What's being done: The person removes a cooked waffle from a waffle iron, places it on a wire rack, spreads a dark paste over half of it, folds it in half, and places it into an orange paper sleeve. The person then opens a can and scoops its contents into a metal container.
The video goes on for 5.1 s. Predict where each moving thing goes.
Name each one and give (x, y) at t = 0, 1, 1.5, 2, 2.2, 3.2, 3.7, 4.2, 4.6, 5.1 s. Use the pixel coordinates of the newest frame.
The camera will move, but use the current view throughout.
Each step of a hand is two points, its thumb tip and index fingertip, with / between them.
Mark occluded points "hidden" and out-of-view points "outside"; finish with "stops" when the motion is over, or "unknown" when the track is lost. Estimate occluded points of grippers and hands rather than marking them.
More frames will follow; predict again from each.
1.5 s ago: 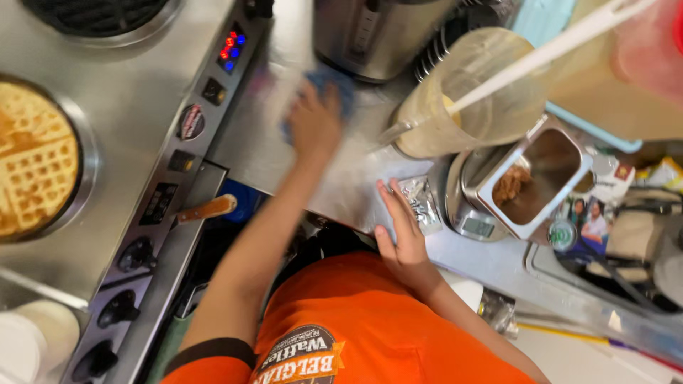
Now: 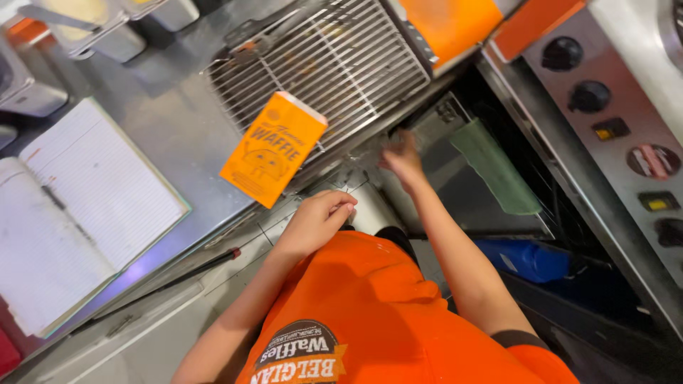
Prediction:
orange paper waffle sleeve: (274, 148) (274, 148) (274, 148) (274, 148) (274, 148) (274, 148) (274, 148) (274, 148) (257, 156) hidden
slotted metal tongs: (261, 32) (261, 32) (261, 32) (261, 32) (261, 32) (261, 32) (261, 32) outside (453, 138) (659, 254)
left hand: (349, 207)/(352, 203) (366, 166)/(364, 167) (300, 176)/(303, 156) (177, 118)/(220, 71) (161, 75)/(203, 34) outside unknown
right hand: (376, 141)/(393, 114) (382, 172)/(384, 166) (320, 160)/(319, 156) (246, 217)/(243, 209) (248, 234)/(248, 223) (349, 81)/(342, 77) (299, 37)/outside (347, 24)/outside (448, 173)/(454, 156) (615, 288)/(639, 279)

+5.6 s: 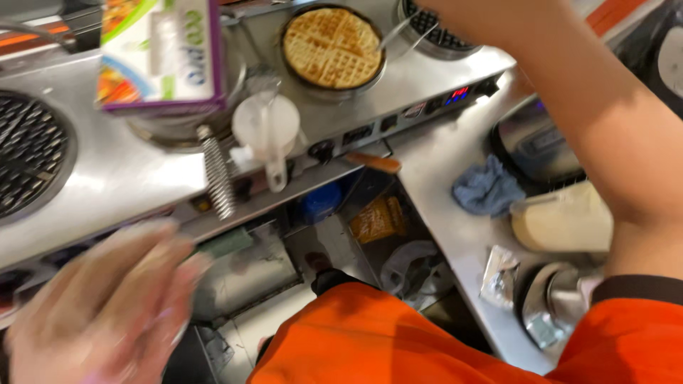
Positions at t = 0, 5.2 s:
round golden waffle: (333, 47) outside

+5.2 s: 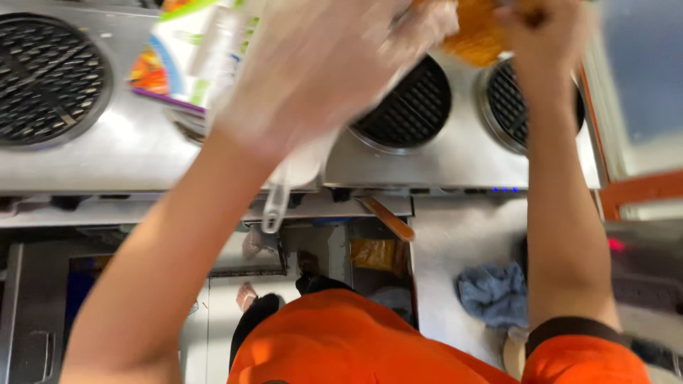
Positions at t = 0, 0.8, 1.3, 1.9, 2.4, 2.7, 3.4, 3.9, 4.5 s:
slotted metal tongs: hidden outside (2, 355) outside outside outside outside outside outside
round golden waffle: (475, 30) outside outside outside outside outside outside outside outside
right hand: (503, 13)/(520, 3) outside (27, 363)/(14, 344) outside outside outside outside outside outside

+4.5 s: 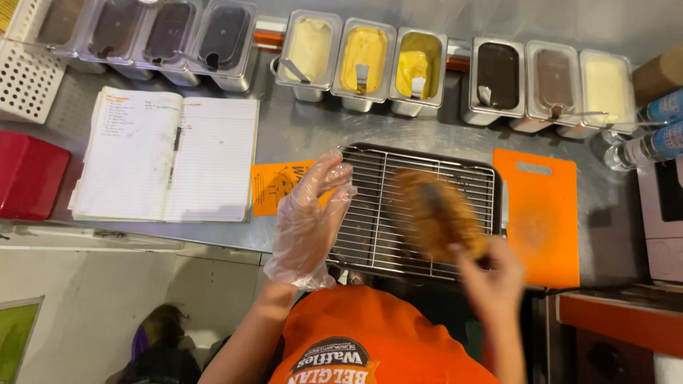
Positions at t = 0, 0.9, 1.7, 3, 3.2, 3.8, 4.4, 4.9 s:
slotted metal tongs: (446, 219) (550, 222) (438, 218) (435, 237) (461, 262) (452, 283) (445, 270) (462, 262)
round golden waffle: (435, 215) (579, 210) (413, 216) (411, 228) (395, 214) (392, 216) (389, 210) (388, 208)
left hand: (350, 193)/(341, 158) (347, 191)/(345, 168) (394, 199)/(385, 178) (414, 202)/(409, 182) (403, 190)/(405, 168) (424, 229)/(437, 197) (415, 236)/(435, 208) (418, 213)/(420, 177)
right hand: (464, 250)/(481, 259) (537, 251)/(550, 258) (447, 252)/(453, 244) (439, 266)/(446, 271) (462, 286)/(474, 280) (465, 304)/(472, 290) (464, 289)/(469, 276) (468, 282)/(475, 272)

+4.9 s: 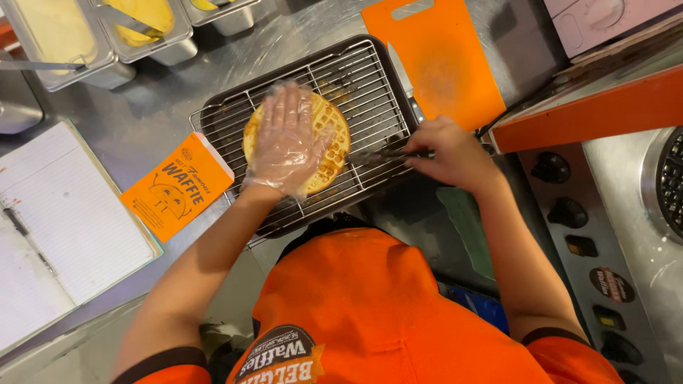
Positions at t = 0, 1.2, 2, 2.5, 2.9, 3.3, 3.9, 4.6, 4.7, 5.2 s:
slotted metal tongs: (386, 156) (396, 170) (354, 161) (446, 69) (431, 62) stops
round golden waffle: (298, 142) (295, 146) (277, 115) (278, 109) (279, 116) stops
wire rack on black tray: (308, 137) (308, 137) (289, 103) (284, 97) stops
metal spreading spatula: outside outside outside outside outside hidden hidden outside outside (310, 91)
left hand: (328, 129)/(308, 89) (277, 132)/(260, 89) (305, 194)/(279, 119) (272, 121)/(247, 76) (268, 109)/(226, 80) (250, 111)/(216, 84) (244, 90)/(225, 73) (232, 93)/(218, 78) (240, 92)/(224, 71) (265, 92)/(260, 59)
right hand: (407, 167)/(409, 153) (407, 191)/(414, 179) (363, 178)/(362, 173) (438, 89)/(461, 77) (306, 24)/outside (251, 11)/(248, 4) outside outside outside (378, 131)/(349, 114)

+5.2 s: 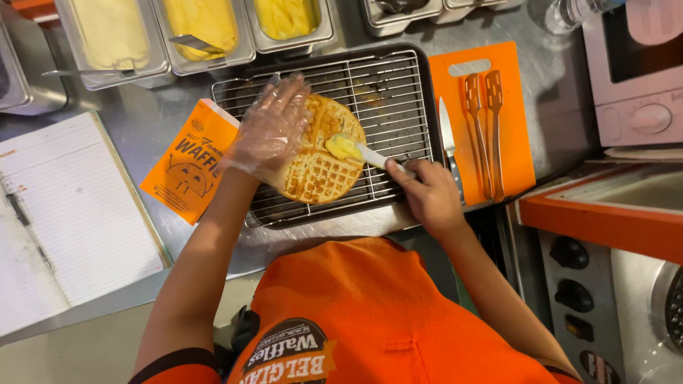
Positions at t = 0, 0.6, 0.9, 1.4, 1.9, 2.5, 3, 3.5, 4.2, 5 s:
metal spreading spatula: (371, 157) (363, 138) (367, 137) (359, 142) (351, 187) (368, 188) (352, 177) (342, 197) (343, 190) (383, 207)
left hand: (306, 119)/(307, 84) (301, 115)/(306, 82) (303, 112)/(314, 81) (301, 106)/(313, 80) (302, 112)/(315, 85) stops
right hand: (411, 182)/(388, 164) (392, 166)/(374, 146) (399, 167)/(377, 147) (389, 178)/(373, 154) (381, 201)/(380, 206) (406, 220)/(397, 202) (383, 205)/(372, 184) (380, 223)/(364, 202) (372, 223)/(363, 203) (418, 240)/(405, 216)

